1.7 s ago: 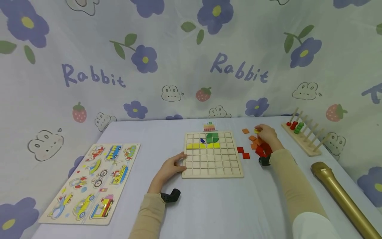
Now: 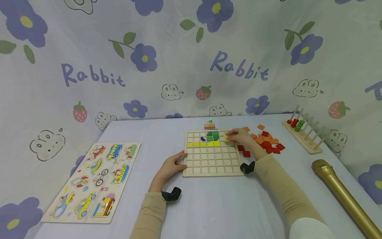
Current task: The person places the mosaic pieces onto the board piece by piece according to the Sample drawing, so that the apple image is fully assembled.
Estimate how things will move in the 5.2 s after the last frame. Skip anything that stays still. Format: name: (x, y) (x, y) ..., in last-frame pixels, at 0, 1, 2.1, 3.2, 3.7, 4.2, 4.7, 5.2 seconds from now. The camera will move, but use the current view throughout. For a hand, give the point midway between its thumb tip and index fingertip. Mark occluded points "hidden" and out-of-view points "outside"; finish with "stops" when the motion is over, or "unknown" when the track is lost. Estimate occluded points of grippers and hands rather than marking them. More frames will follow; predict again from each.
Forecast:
orange square tile: hidden hidden (253, 136) (227, 147) stops
right hand: (224, 136) (222, 141) (252, 136) (224, 148) (222, 150) (226, 146) (254, 140) (258, 142)

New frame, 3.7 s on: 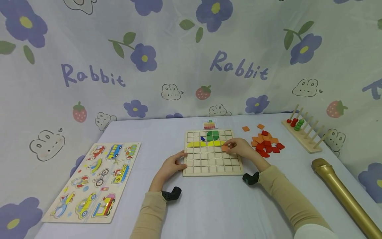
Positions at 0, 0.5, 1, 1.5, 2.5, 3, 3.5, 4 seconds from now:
orange square tile: hidden hidden (256, 139) (256, 140) (227, 149) (226, 154) stops
right hand: (222, 149) (226, 145) (254, 139) (258, 142) (227, 148) (225, 153) (226, 151) (267, 134)

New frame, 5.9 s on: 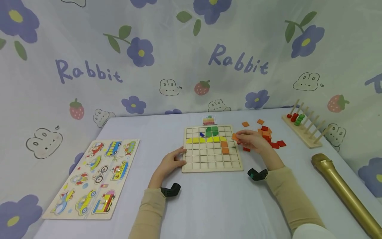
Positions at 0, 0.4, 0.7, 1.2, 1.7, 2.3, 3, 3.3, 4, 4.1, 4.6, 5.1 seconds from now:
orange square tile: (235, 137) (219, 143) (217, 145) stops
orange square tile: hidden hidden hidden hidden (254, 139) (254, 139) (246, 134) (233, 137) (217, 151) stops
right hand: (234, 135) (216, 141) (214, 143) (215, 143) (245, 132) (249, 142) (241, 135) (230, 137) (216, 148) (216, 149) (216, 150) (246, 131)

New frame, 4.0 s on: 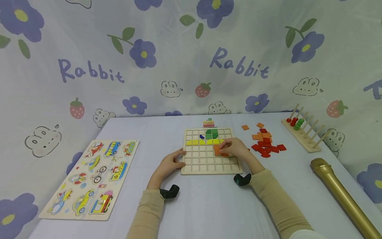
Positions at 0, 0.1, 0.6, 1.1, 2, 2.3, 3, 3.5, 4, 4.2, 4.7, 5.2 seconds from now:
orange square tile: hidden hidden hidden hidden (264, 136) (263, 136) (231, 137) (214, 143) (210, 147) stops
right hand: (216, 150) (216, 151) (216, 152) (246, 134) (265, 137) (263, 136) (231, 135) (212, 142) (207, 146) (207, 147) (220, 135) (260, 128)

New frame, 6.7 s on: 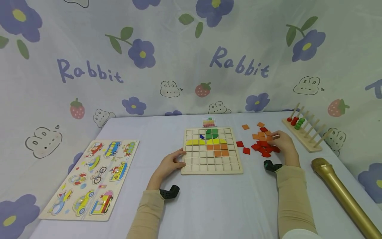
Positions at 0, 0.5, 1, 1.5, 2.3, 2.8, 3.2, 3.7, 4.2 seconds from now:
orange square tile: (269, 138) (261, 130) (232, 131) (211, 148) (210, 154) stops
orange square tile: (255, 137) (255, 137) (255, 137) (255, 137) (255, 137) (255, 136) (255, 136) (255, 137) (251, 129)
right hand: (269, 139) (258, 127) (230, 130) (210, 147) (210, 151) (241, 133) (254, 135) (254, 137) (250, 128)

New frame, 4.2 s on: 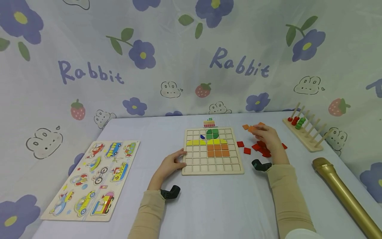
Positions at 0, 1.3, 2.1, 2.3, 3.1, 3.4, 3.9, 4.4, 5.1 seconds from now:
orange square tile: (252, 129) (204, 145) stops
right hand: (250, 128) (201, 143) (200, 147) (201, 145) (258, 133) (265, 135) (262, 138) (261, 140) (257, 133)

